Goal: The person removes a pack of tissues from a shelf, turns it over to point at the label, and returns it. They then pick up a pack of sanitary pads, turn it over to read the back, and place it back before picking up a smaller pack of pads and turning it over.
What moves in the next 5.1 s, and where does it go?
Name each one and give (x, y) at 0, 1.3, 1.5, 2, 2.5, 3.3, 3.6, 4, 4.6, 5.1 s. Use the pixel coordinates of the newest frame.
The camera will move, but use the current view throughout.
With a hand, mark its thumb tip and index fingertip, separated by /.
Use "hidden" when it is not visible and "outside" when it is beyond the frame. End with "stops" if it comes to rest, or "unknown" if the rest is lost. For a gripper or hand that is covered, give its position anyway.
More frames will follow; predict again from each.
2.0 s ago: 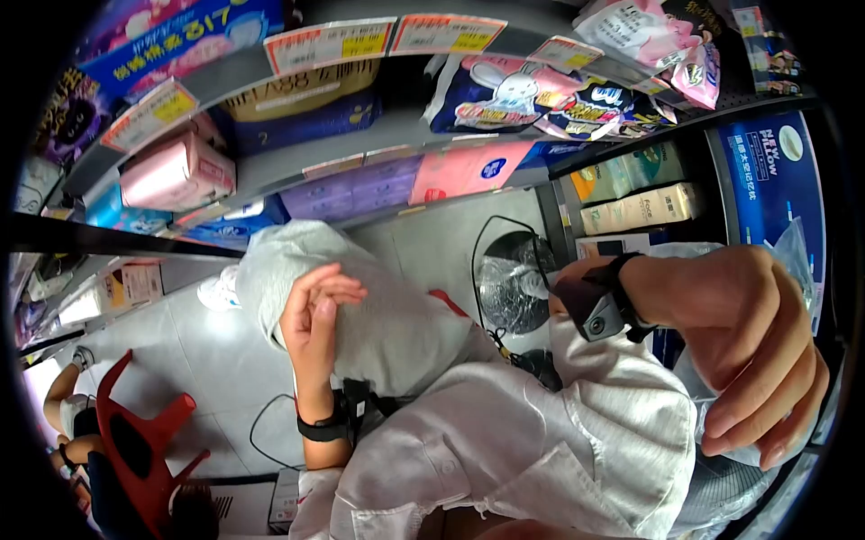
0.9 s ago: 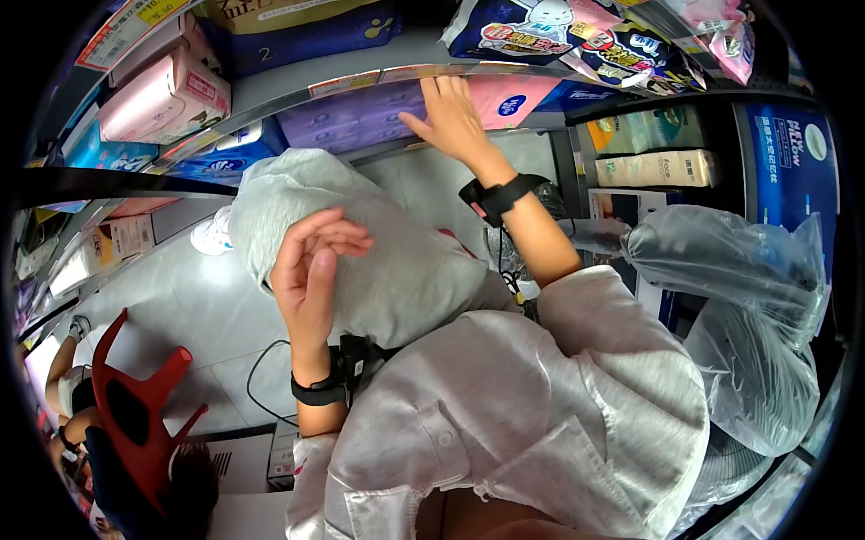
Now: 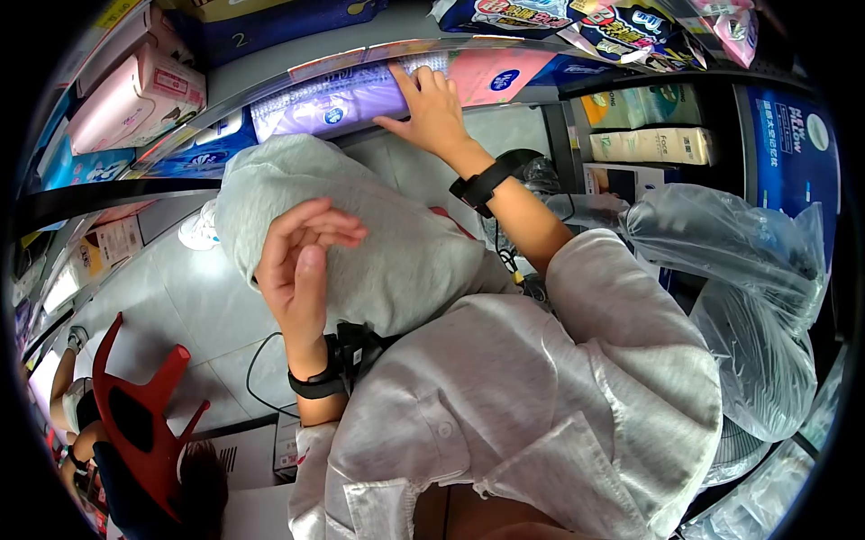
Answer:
purple Vinda tissue multipack: (345, 101) (349, 99) (347, 101) (339, 106) (368, 145) (433, 159) (439, 163) (403, 158) (411, 156) (442, 132)
right hand: (383, 115)/(395, 67) (385, 106)/(384, 99) (371, 116)/(366, 106) (323, 90)/(360, 95) (389, 144)/(418, 161) (523, 103)/(536, 131) (578, 81)/(576, 115) (535, 62)/(530, 84) (558, 64)/(499, 69) (600, 45)/(596, 29)

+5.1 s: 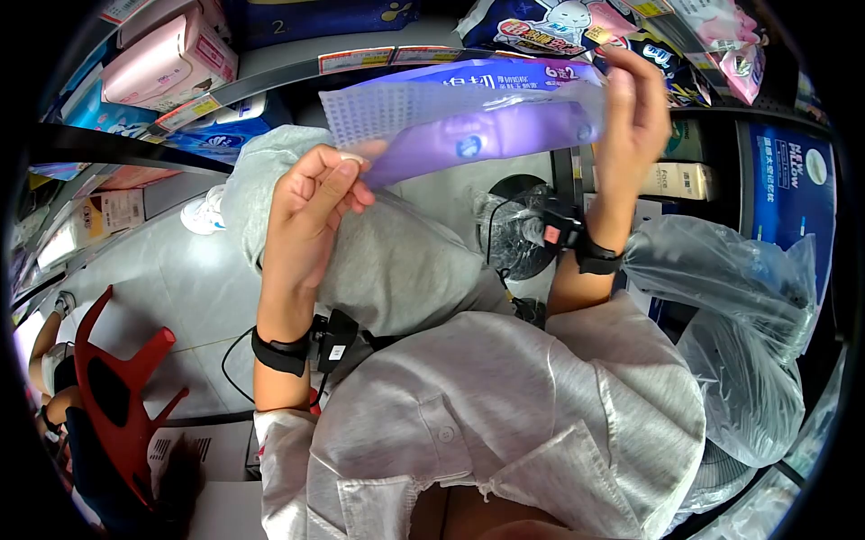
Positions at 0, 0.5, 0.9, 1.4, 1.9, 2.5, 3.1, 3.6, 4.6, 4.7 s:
purple Vinda tissue multipack: (466, 124) (474, 128) (522, 165) hidden hidden (445, 13) (322, 228) (328, 228) (329, 217) (321, 221)
left hand: (346, 160)/(362, 166) (350, 183)/(356, 193) (395, 315)/(422, 276) unknown
right hand: (609, 69)/(607, 55) (516, 129)/(506, 125) unknown

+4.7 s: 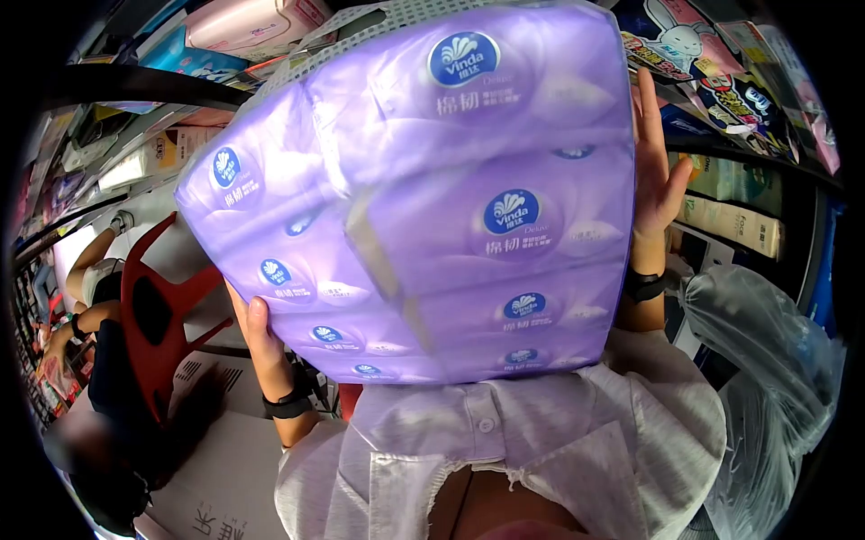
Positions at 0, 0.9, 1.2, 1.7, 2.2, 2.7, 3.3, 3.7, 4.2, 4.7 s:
purple Vinda tissue multipack: (412, 202) (407, 231) (398, 236) (406, 233) (410, 228) (410, 233) (407, 246) (417, 226) (403, 221) (321, 115)
left hand: (243, 294)/(246, 253) (226, 345)/(229, 268) (277, 306)/(187, 247) (366, 318)/(362, 210) (332, 320)/(322, 215) (283, 327)/(261, 252) (234, 325)/(217, 271) (207, 283)/(234, 254) (240, 280)/(260, 243) (145, 302)/(133, 239)
right hand: (688, 159)/(622, 78) (603, 235)/(571, 130) (579, 225)/(586, 98) (534, 251)/(434, 190) (563, 231)/(471, 178) (622, 190)/(560, 149) (650, 186)/(615, 138) (616, 161)/(571, 131) (627, 159)/(552, 72) unknown

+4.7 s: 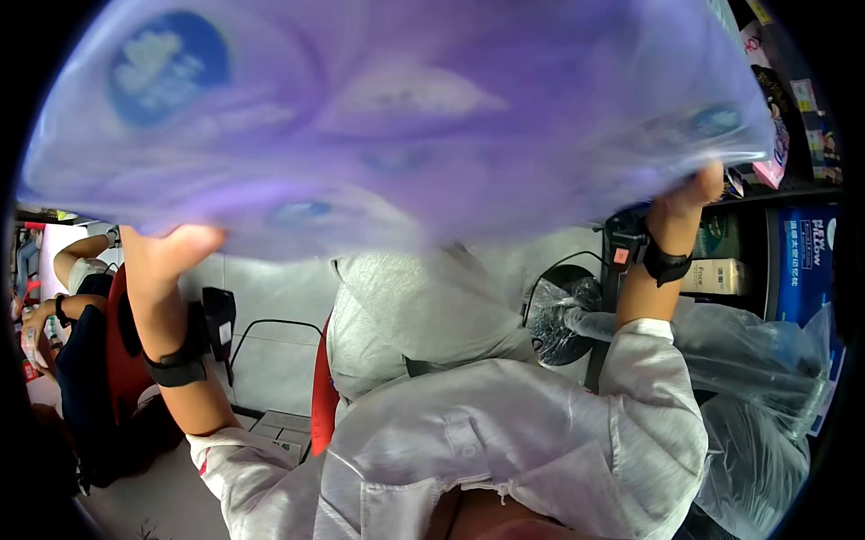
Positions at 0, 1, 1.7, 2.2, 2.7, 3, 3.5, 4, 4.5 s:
purple Vinda tissue multipack: (399, 121) (453, 178) (530, 228) (508, 261) (503, 264) (502, 270) (501, 267) (480, 234) (466, 199)
left hand: (211, 220)/(208, 183) (325, 237)/(308, 164) (497, 230)/(484, 164) (417, 285)/(413, 274) (397, 274)/(386, 295) (402, 263)/(392, 289) (401, 259)/(389, 289) stops
right hand: (680, 168)/(663, 88) (619, 286)/(667, 198) (631, 239)/(633, 215) (513, 282)/(507, 275) (553, 280)/(554, 283) (548, 308)/(549, 303) (532, 311)/(533, 303) (528, 250)/(527, 259) (476, 168)/(482, 168)

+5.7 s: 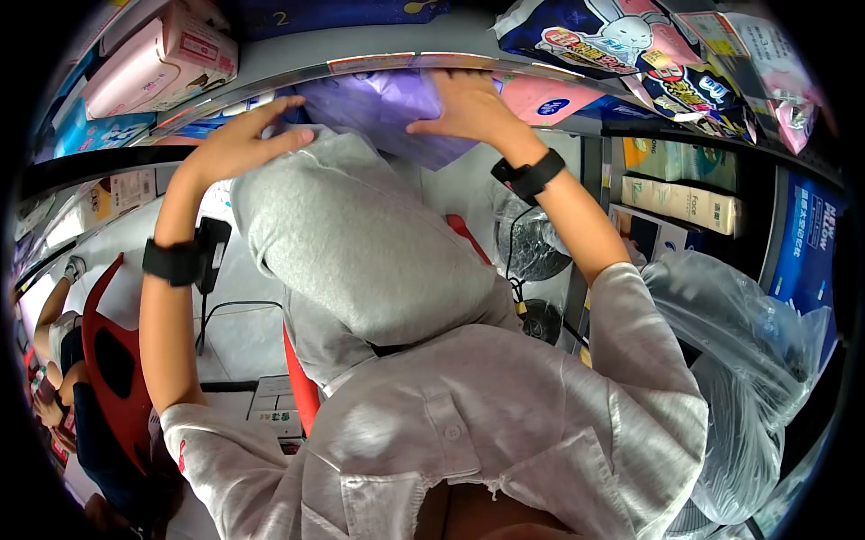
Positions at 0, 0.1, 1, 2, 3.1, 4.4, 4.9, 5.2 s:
purple Vinda tissue multipack: (392, 111) (388, 113) (384, 110) (396, 114) (393, 102) (373, 175) stops
left hand: (309, 143)/(299, 102) (311, 180)/(302, 124) (303, 113)/(295, 80) (315, 115)/(313, 66) (320, 117)/(319, 67) (483, 288)/(494, 251) (464, 279)/(460, 263) (466, 280)/(455, 266)
right hand: (414, 113)/(433, 49) (412, 109)/(425, 51) (416, 102)/(422, 63) (496, 104)/(495, 81) (467, 113)/(477, 77) (308, 35)/(300, 41) (237, 64)/(251, 61) (255, 75)/(265, 71)

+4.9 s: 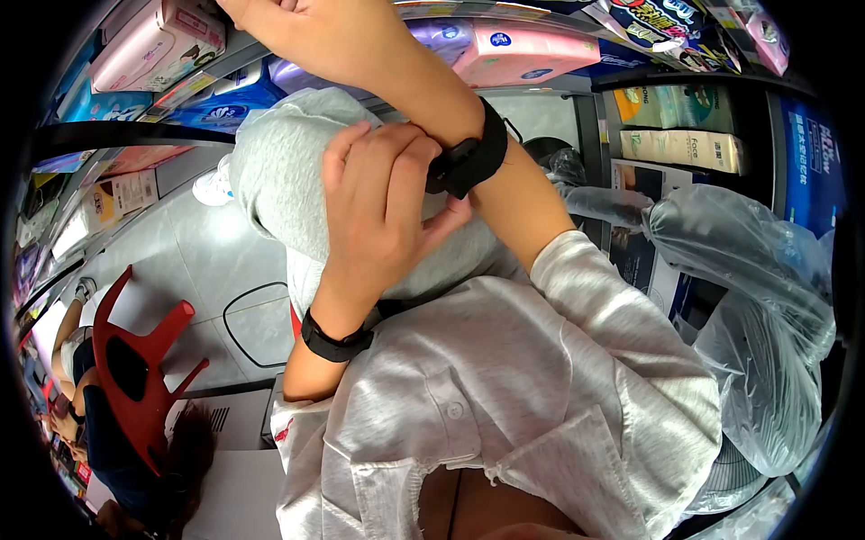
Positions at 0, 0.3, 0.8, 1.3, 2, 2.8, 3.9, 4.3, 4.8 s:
left hand: (449, 180)/(435, 143) (451, 181)/(429, 147) (455, 179)/(434, 117) (483, 188)/(425, 107) (424, 163)/(395, 109) outside (261, 14)/(239, 20) unknown
right hand: outside outside outside outside (230, 73)/(239, 38) (245, 280)/(230, 246) (252, 256)/(256, 210) (289, 166)/(291, 114) unknown

